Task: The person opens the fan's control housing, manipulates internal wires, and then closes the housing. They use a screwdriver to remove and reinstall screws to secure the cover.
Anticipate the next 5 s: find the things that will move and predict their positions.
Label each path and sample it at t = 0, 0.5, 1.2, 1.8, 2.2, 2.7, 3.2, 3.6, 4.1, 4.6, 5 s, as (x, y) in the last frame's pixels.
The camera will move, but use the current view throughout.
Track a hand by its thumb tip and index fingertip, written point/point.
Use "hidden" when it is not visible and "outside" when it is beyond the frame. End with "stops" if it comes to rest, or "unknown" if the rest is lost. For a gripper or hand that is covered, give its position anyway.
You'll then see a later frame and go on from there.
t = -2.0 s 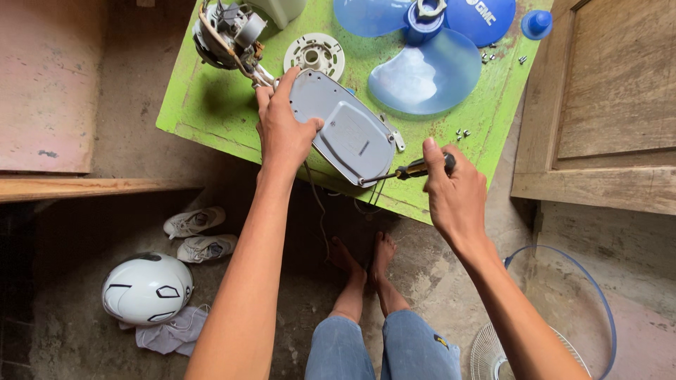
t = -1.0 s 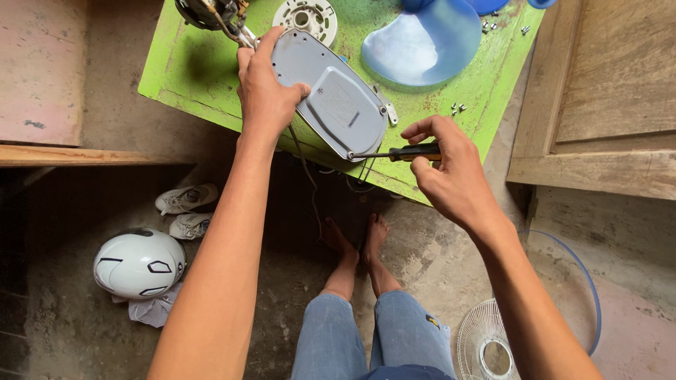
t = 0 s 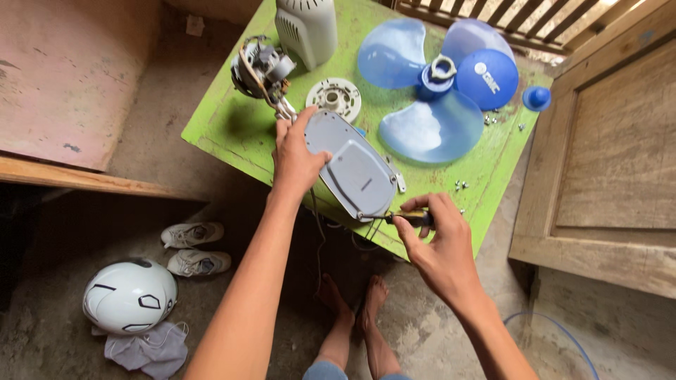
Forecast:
black-handled screwdriver: (397, 218) (400, 213) (399, 219) (442, 216) (460, 222) (480, 230) (499, 237) (482, 280) (489, 302) (420, 196) (404, 180)
gray oval housing cover: (351, 166) (349, 167) (349, 162) (348, 161) (348, 163) (348, 159) (349, 164) (352, 164) (350, 164) (339, 156) (331, 161)
fan control housing with attached motor: (322, 139) (322, 141) (321, 138) (320, 136) (320, 139) (320, 134) (324, 139) (328, 138) (324, 138) (316, 138) (304, 139)
small metal screw: (359, 215) (358, 216) (358, 213) (357, 213) (357, 213) (357, 212) (467, 218) (467, 216) (459, 212) stops
left hand: (329, 159)/(313, 108) (329, 159)/(312, 109) (327, 158)/(311, 108) (327, 157)/(312, 105) (328, 157)/(313, 106) (327, 157)/(311, 106) (331, 158)/(315, 107) (331, 161)/(317, 108) (331, 158)/(314, 106) (328, 155)/(310, 107) (305, 121)/(304, 108)
right hand: (404, 215)/(412, 208) (410, 206)/(424, 201) (403, 223)/(421, 198) (468, 190)/(464, 185) (366, 227)/(369, 214) (359, 218)/(365, 214) (469, 225)/(473, 208) (466, 220)/(472, 219) (461, 222)/(480, 222) (324, 185)/(364, 118) (316, 179)/(336, 102)

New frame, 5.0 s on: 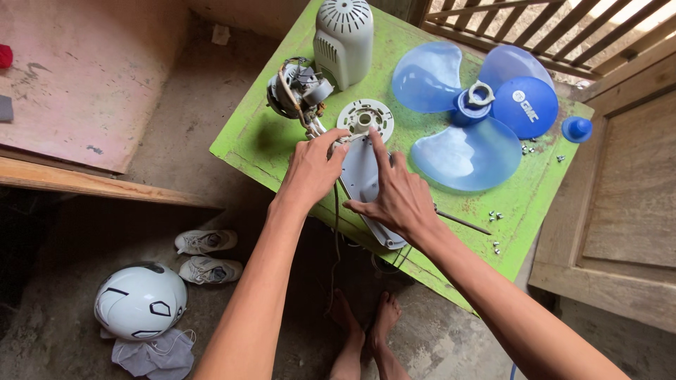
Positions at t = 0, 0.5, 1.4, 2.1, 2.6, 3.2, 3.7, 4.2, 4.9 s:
black-handled screwdriver: (444, 214) (437, 191) (442, 190) (444, 186) (460, 206) (482, 233) (509, 280) (519, 287) (557, 321)
gray oval housing cover: (368, 188) (369, 193) (370, 196) (371, 199) (379, 198) (424, 229) (441, 249) (450, 253) (519, 273)
fan control housing with attached motor: (342, 164) (339, 163) (340, 166) (340, 166) (349, 171) (357, 174) (359, 174) stops
left hand: (345, 146)/(344, 132) (331, 150)/(346, 135) (334, 153)/(341, 136) stops
right hand: (349, 205)/(378, 129) (343, 203)/(350, 134) (339, 187)/(346, 136) (340, 184)/(349, 139) (363, 190)/(382, 149) (437, 235)/(456, 204) (466, 270)/(490, 252) (471, 279)/(497, 262) (576, 300)/(595, 289)

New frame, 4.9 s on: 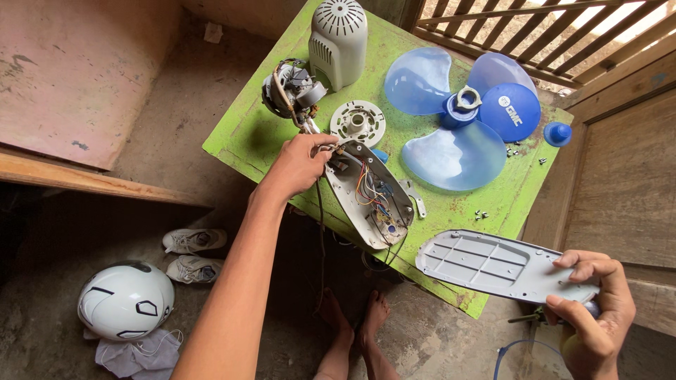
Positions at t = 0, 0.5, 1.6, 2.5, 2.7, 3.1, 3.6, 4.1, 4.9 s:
black-handled screwdriver: (539, 316) (536, 330) (513, 372) (496, 369) outside hidden hidden hidden hidden
gray oval housing cover: (502, 269) (505, 272) (482, 284) (468, 280) stops
right hand: (556, 296)/(574, 285) (543, 305)/(558, 289) (518, 328)/(537, 314) (500, 311)/(512, 314) (517, 314)/(525, 325) (521, 317)/(530, 310) (457, 280)/(488, 255) (423, 237)/(431, 230) (454, 218)/(452, 226)

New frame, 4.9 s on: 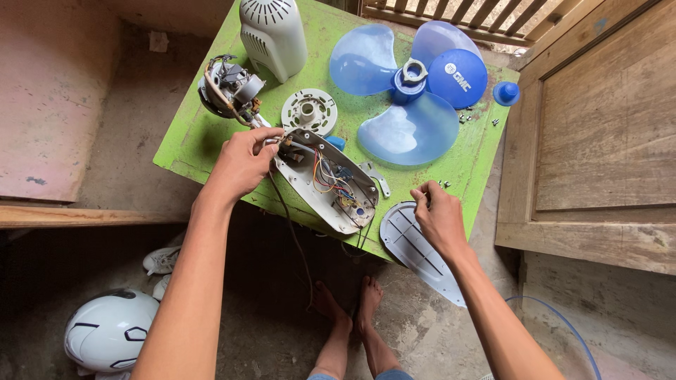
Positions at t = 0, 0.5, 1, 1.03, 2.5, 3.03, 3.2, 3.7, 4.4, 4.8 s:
black-handled screwdriver: hidden (504, 304) hidden hidden (446, 261) (447, 262) (447, 262) (447, 262) (436, 255) (435, 255)
right hand: (415, 190)/(415, 199) (397, 267)/(397, 250) (371, 190)/(385, 200) (371, 191)/(385, 200) (378, 255)/(365, 214) (370, 247)/(360, 226) (371, 245)/(361, 216) (375, 245)/(367, 209) (376, 243)/(369, 208) (377, 239)/(368, 206)

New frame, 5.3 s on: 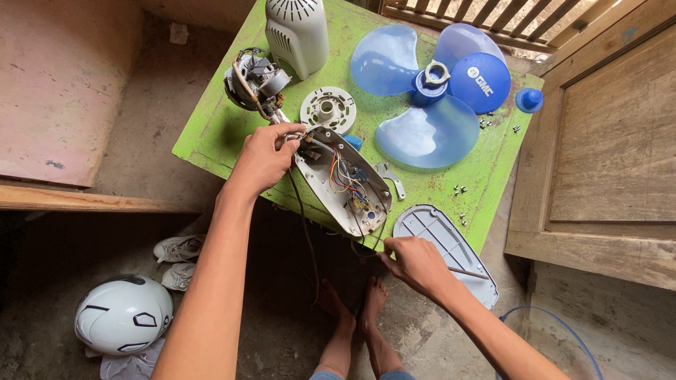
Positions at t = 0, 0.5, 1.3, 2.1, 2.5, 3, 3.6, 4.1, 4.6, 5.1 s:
black-handled screwdriver: (452, 269) (461, 278) (474, 291) hidden hidden hidden hidden hidden hidden (433, 297)
right hand: (381, 255)/(391, 254) (386, 214)/(395, 210) (399, 266)/(403, 265) (376, 211)/(400, 204) (382, 208)/(396, 206) (402, 221)/(407, 203) (369, 254)/(367, 234) (373, 261)/(370, 227) (368, 246)/(372, 242) (344, 241)/(353, 192)

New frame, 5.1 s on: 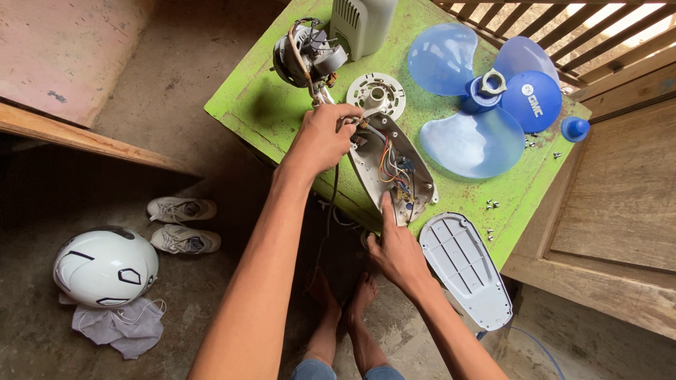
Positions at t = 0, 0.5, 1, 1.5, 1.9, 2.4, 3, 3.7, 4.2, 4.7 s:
black-handled screwdriver: (456, 309) (441, 300) (438, 306) (443, 312) hidden hidden hidden hidden hidden hidden
right hand: (372, 236)/(390, 188) (367, 235)/(385, 193) (369, 239)/(388, 197) (373, 245)/(393, 205) (383, 241)/(392, 220) (402, 251)/(404, 247) (348, 143)/(350, 130) (363, 127)/(375, 114) (360, 132)/(363, 138) (359, 132)/(372, 121)

